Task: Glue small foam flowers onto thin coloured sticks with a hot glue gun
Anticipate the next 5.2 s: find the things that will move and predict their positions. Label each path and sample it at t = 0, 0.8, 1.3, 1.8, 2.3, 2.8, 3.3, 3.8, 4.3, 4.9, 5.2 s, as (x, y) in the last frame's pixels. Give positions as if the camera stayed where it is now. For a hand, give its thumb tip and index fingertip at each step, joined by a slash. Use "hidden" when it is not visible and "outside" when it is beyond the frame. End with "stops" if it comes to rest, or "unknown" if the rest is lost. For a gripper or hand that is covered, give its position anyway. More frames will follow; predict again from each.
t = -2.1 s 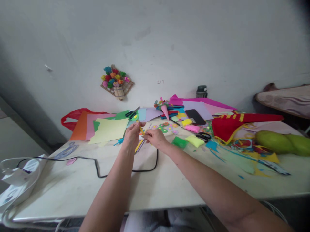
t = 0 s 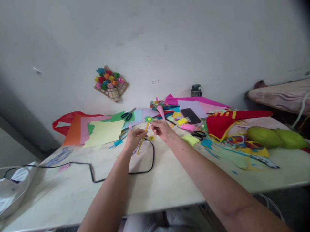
right hand: (151, 123)/(152, 124) (156, 122)/(153, 123) (160, 114)/(159, 115) (157, 117)/(157, 116) (155, 122)/(153, 122) (154, 123)/(153, 123) (155, 122)/(155, 123) (155, 121)/(152, 122) (155, 124)/(153, 124) (155, 124)/(154, 125) (156, 121)/(155, 121)

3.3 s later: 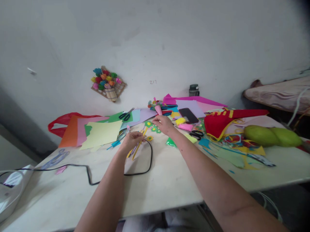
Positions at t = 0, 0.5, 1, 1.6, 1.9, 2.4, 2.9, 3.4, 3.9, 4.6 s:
yellow stick with green foam flower: (142, 139) (142, 139) (142, 139) (140, 139) (140, 138) (139, 137) (138, 132) (136, 134) stops
left hand: (145, 137)/(144, 139) (145, 137)/(144, 140) (145, 137)/(145, 140) (143, 136)/(142, 138) (144, 137)/(143, 139) (142, 135)/(141, 135) (137, 129)/(138, 129) (141, 131)/(141, 130) stops
right hand: (153, 122)/(152, 123) (153, 122)/(150, 122) (152, 124)/(151, 124) (152, 124)/(152, 125) (153, 122)/(152, 122) (150, 125)/(151, 122) (150, 122)/(152, 120) (148, 124)/(149, 123) (145, 128)/(145, 130) (156, 117)/(155, 118)

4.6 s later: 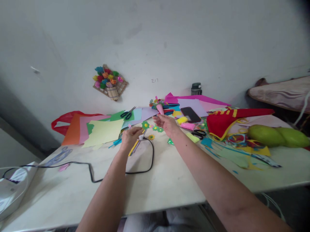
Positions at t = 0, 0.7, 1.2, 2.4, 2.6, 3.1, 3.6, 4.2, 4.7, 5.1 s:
yellow stick with green foam flower: (139, 135) (139, 136) (139, 136) (138, 136) (139, 135) (141, 136) (141, 135) (139, 133) (138, 127) (144, 127)
left hand: (143, 131)/(142, 130) (143, 131)/(144, 131) (143, 132)/(143, 131) (141, 132)/(142, 133) (142, 132)/(143, 134) (145, 133)/(145, 135) (145, 133)/(145, 136) (142, 130)/(142, 131) (137, 125)/(138, 125) (144, 127)/(146, 127)
right hand: (157, 116)/(157, 117) (150, 126)/(146, 125) (150, 127)/(148, 127) (153, 120)/(154, 124) (150, 123)/(149, 126) (146, 127)/(149, 129) (149, 122)/(149, 127) (150, 123)/(149, 125) (141, 129)/(141, 130) (146, 125)/(147, 127)

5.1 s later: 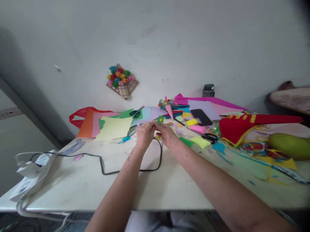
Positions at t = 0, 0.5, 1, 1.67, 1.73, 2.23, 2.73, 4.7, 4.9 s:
yellow stick with green foam flower: (154, 126) (158, 125) (127, 133) (128, 136) (128, 136) (127, 141) stops
white hot glue gun: (147, 136) (147, 136) (147, 136) (147, 136) (147, 136) (147, 136) (147, 136) (165, 118) (171, 117)
left hand: (154, 126)/(155, 126) (151, 128)/(150, 130) (128, 129)/(126, 131) (127, 136)/(126, 136) (127, 136)/(126, 135) (133, 125)/(132, 128) (139, 136)/(136, 133) (144, 137)/(142, 138) (144, 139)/(142, 139)
right hand: (156, 124)/(157, 127) (164, 118)/(163, 118) (166, 125)/(164, 127) (161, 123)/(164, 127) (161, 123)/(164, 127) (165, 124)/(167, 129) (163, 132)/(163, 131) (163, 123)/(164, 124) (166, 121)/(167, 122)

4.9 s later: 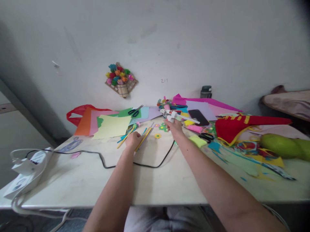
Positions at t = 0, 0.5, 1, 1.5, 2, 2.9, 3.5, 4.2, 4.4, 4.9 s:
left hand: (143, 137)/(141, 138) (141, 137)/(140, 137) (141, 134)/(138, 133) (140, 135)/(140, 136) (142, 136)/(140, 136) (145, 137)/(146, 137) (143, 137)/(144, 138) (145, 135)/(144, 134) (146, 136)/(146, 136) (149, 130)/(147, 133)

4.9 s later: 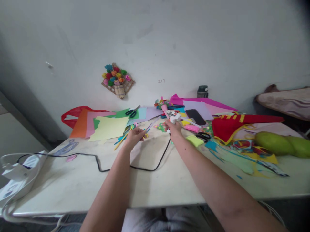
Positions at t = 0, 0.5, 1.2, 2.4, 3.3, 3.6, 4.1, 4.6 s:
white hot glue gun: (172, 116) (173, 114) (176, 113) (161, 119) (161, 119) (161, 119) (160, 119) (156, 121)
thin pale pink stick: (145, 131) (145, 132) (146, 142) (147, 129) stops
left hand: (146, 131)/(144, 134) (149, 131)/(147, 133) (150, 139)/(153, 135) (155, 132)/(153, 135) stops
right hand: (165, 119)/(168, 120) (164, 118)/(166, 118) (168, 118)/(169, 118) (154, 126)/(156, 124) (154, 127)/(157, 124) (153, 127)/(156, 124) (154, 127)/(156, 125) (152, 130)/(154, 127)

